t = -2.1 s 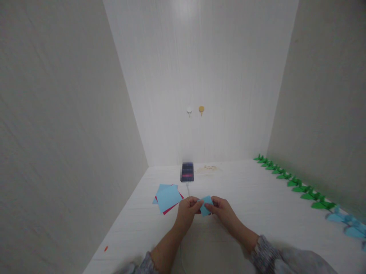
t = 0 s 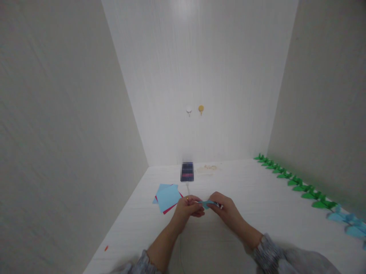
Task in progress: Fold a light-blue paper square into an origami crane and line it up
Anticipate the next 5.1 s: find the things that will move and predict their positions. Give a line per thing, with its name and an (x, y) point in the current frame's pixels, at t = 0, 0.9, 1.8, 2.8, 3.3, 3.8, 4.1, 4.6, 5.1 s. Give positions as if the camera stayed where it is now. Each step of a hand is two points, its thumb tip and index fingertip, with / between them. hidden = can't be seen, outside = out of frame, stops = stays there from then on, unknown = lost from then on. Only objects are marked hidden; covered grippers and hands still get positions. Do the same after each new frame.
right hand: (209, 204)/(208, 207) (210, 207)/(208, 207) (211, 200)/(213, 205) (210, 200)/(213, 204) (210, 201)/(213, 203) (210, 202)/(216, 198) (209, 204)/(215, 199) (209, 202)/(210, 202) (210, 201)/(210, 203)

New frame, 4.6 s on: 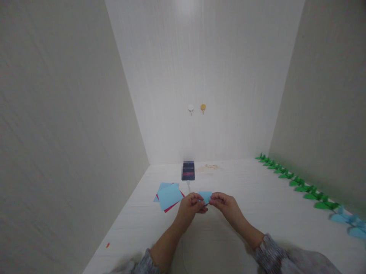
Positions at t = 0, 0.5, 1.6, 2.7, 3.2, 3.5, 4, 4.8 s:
light-blue folded origami paper: (205, 197) (207, 198) (206, 199) (209, 207) (208, 203) stops
left hand: (205, 201)/(203, 199) (206, 204)/(204, 202) (206, 205)/(199, 199) (207, 211)/(203, 202) (201, 198)/(200, 196) stops
right hand: (211, 201)/(211, 201) (211, 200)/(211, 201) (211, 201)/(216, 194) (210, 205)/(211, 199) (208, 201)/(209, 201) (208, 202)/(207, 202) stops

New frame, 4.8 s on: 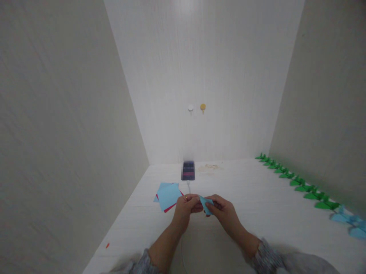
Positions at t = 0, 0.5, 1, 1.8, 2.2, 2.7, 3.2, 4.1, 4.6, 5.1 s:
light-blue folded origami paper: (206, 205) (205, 204) (206, 204) (207, 204) (209, 209) (209, 212) (200, 205) (204, 199) stops
left hand: (199, 198)/(202, 199) (198, 198)/(202, 201) (199, 198)/(202, 199) (201, 199)/(202, 196) (203, 201)/(205, 199) (206, 203)/(209, 206) (203, 200)/(200, 201) (204, 205)/(205, 200) (204, 204)/(204, 203) (204, 203)/(203, 205)

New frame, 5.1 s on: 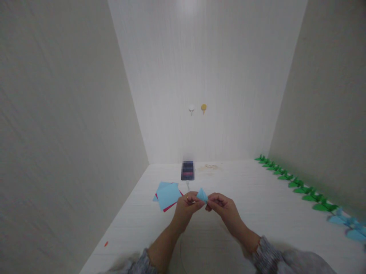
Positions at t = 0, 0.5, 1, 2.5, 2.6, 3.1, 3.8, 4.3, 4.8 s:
left hand: (203, 203)/(203, 205) (203, 202)/(197, 199) (206, 206)/(199, 200) (204, 205)/(201, 194) (204, 205)/(201, 194) (202, 200)/(200, 194) (203, 202)/(200, 194) stops
right hand: (210, 201)/(209, 203) (209, 199)/(211, 203) (209, 201)/(217, 198) (205, 207)/(206, 206) (205, 207)/(206, 202) (210, 201)/(208, 194) (211, 201)/(209, 197) (210, 201)/(210, 199) (210, 203)/(210, 203)

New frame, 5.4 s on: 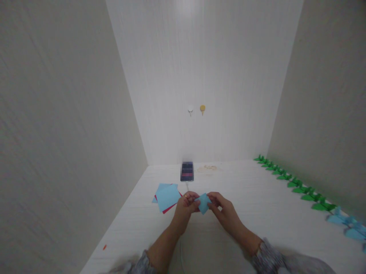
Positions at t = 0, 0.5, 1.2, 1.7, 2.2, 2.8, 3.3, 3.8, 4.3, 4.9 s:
left hand: (200, 202)/(198, 198) (206, 212)/(202, 198) (199, 200)/(198, 197) (206, 212)/(202, 198) (204, 208)/(199, 198) stops
right hand: (210, 203)/(208, 197) (207, 207)/(206, 197) (209, 208)/(209, 197) (208, 208)/(208, 199) (209, 209)/(209, 201) (208, 209)/(208, 203) (208, 209)/(207, 205) (211, 209)/(203, 207) (211, 210)/(204, 209) (208, 212)/(205, 213)

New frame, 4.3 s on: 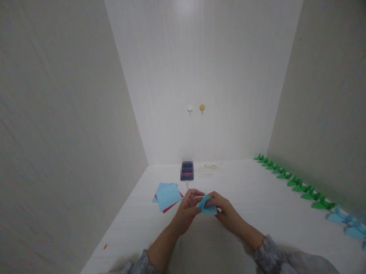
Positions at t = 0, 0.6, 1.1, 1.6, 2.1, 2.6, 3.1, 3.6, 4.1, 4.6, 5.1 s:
light-blue folded origami paper: (207, 205) (206, 206) (208, 212) (203, 205) (201, 198) (203, 197) (202, 201) (204, 200) (205, 203) (205, 204) (204, 207)
left hand: (204, 210)/(201, 195) (204, 207)/(205, 195) (205, 216)/(206, 208) (200, 205)/(200, 201) (198, 198)/(198, 195) (202, 201)/(196, 189) (201, 200)/(200, 196) (204, 203)/(201, 196) (208, 208)/(205, 197) (209, 210)/(205, 198) (208, 206)/(207, 205)
right hand: (211, 209)/(204, 209) (208, 211)/(205, 213) (208, 215)/(207, 219) (208, 216)/(207, 214) (209, 205)/(207, 206) (207, 205)/(205, 205) (207, 207)/(205, 208) (211, 203)/(209, 204) (209, 203)/(209, 192) (208, 201)/(208, 204) (207, 203)/(209, 208)

